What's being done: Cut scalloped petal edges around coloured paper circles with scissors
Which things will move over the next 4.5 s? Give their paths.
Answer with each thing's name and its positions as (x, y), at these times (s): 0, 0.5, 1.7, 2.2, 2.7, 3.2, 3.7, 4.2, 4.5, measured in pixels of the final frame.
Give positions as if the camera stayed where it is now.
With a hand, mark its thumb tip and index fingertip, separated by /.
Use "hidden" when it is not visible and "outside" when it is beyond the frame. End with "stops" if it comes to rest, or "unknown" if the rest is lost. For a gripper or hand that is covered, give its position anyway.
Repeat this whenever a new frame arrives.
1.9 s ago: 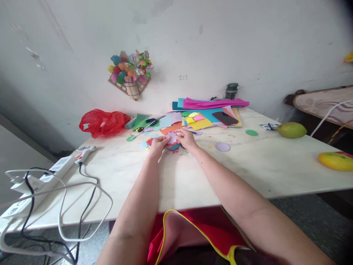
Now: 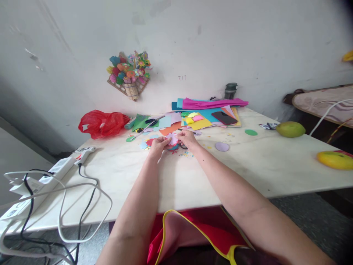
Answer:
left hand: (172, 139)/(168, 142) (173, 139)/(168, 142) (173, 139)/(168, 143) (172, 137)/(169, 142) (173, 138)/(169, 142) (173, 138)/(169, 142) (173, 139)/(170, 143) (172, 138)/(169, 143) (167, 134)/(168, 140)
right hand: (175, 136)/(177, 137) (174, 137)/(177, 138) (174, 138)/(176, 140) (172, 142)/(175, 141) (171, 144)/(173, 142) (173, 137)/(176, 141) stops

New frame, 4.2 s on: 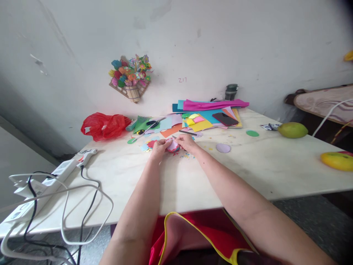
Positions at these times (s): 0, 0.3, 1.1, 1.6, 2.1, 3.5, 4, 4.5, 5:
lilac and red scalloped paper circles: (172, 145) (171, 144) (169, 140) (169, 140) (169, 140) (169, 142) (168, 140) (165, 137) (164, 137)
black-handled scissors: (184, 147) (184, 147) (184, 147) (185, 143) (184, 143) (182, 143) (184, 136) (177, 134) (176, 142)
left hand: (173, 140)/(170, 144) (168, 136)/(169, 142) (171, 138)/(169, 140) (171, 138)/(169, 140) (171, 138)/(169, 141) (172, 139)/(170, 142) (170, 137)/(168, 140) (166, 135)/(166, 134) (165, 135)/(165, 134)
right hand: (174, 140)/(177, 143) (173, 139)/(177, 143) (187, 141)/(185, 140) (187, 144)/(186, 140) (185, 147)/(185, 141) (184, 145)/(181, 140) (184, 138)/(183, 134) (178, 136)/(176, 134) (172, 143)/(172, 140)

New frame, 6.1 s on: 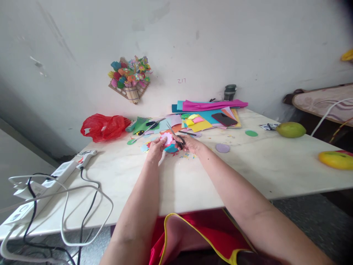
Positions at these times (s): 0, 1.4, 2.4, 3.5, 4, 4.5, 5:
right hand: (171, 137)/(174, 142) (174, 136)/(176, 137) (175, 144)/(176, 149) stops

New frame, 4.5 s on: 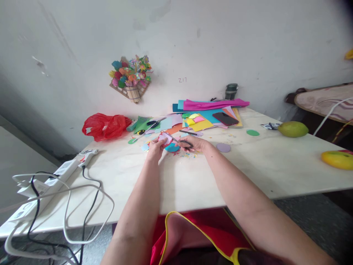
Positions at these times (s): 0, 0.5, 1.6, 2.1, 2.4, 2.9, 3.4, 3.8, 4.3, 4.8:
lilac and red scalloped paper circles: (165, 138) (165, 139) (165, 139) (166, 140) (169, 141) (171, 141) stops

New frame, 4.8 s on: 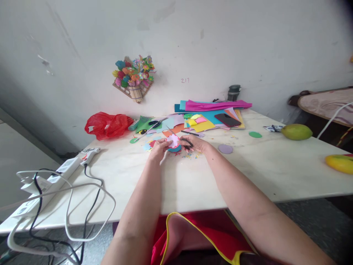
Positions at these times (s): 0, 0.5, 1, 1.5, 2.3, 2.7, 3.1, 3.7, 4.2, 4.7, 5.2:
lilac and red scalloped paper circles: (174, 141) (177, 146) (178, 148) (175, 145) (170, 140) (165, 139) stops
black-handled scissors: (182, 141) (182, 133) (183, 133) (183, 133) (182, 135) (178, 139) (178, 142) stops
left hand: (172, 141)/(170, 143) (176, 145)/(175, 147) (178, 148)/(176, 149) (176, 144)/(174, 145) (172, 140)/(172, 139) (168, 137)/(168, 137) stops
right hand: (177, 143)/(181, 146) (178, 139)/(179, 135) (179, 141)/(179, 135) (179, 141)/(179, 135) (175, 140)/(176, 137) (174, 142)/(177, 145) (173, 144)/(177, 149) stops

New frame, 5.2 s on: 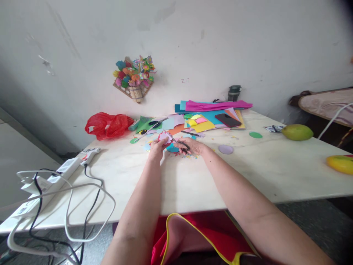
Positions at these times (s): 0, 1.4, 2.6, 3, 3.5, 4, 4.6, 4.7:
left hand: (169, 138)/(168, 137) (169, 138)/(168, 138) (170, 139)/(168, 134) (170, 139)/(168, 133) (170, 139)/(167, 131) (171, 136)/(164, 130) (171, 135)/(168, 135) (171, 136)/(168, 135)

